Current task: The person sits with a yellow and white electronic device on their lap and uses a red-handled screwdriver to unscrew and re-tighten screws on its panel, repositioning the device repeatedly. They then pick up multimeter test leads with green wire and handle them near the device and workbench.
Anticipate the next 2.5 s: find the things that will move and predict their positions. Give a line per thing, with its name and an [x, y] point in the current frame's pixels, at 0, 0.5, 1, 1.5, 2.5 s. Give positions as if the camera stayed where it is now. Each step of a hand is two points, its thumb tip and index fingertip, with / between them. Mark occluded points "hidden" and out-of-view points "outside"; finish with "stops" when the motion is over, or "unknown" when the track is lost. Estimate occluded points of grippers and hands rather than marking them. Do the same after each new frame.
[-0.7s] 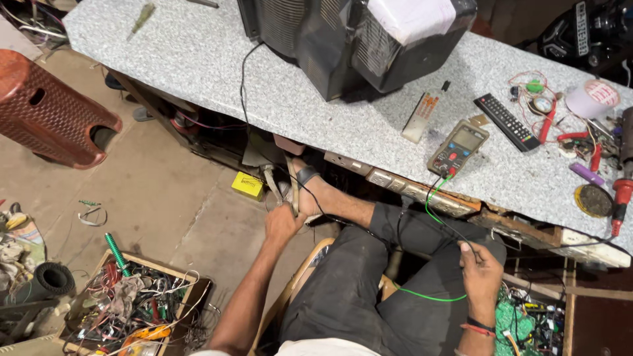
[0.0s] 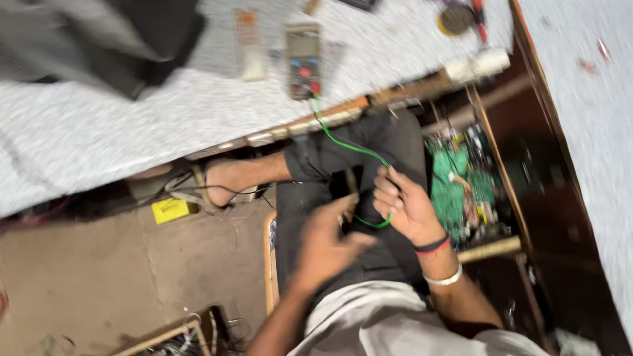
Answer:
multimeter test leads with green and black wires: [381, 173] [362, 204] [481, 171] [488, 201] [470, 207]
left hand: [364, 242]/[348, 205] [342, 177]/[343, 202] [450, 256]/[452, 250] [402, 249]/[393, 245] [465, 202]/[476, 224]
right hand: [391, 169]/[384, 174] [382, 262]/[364, 245] [512, 155]/[497, 167] [530, 200]/[523, 203] [461, 349]/[464, 349]

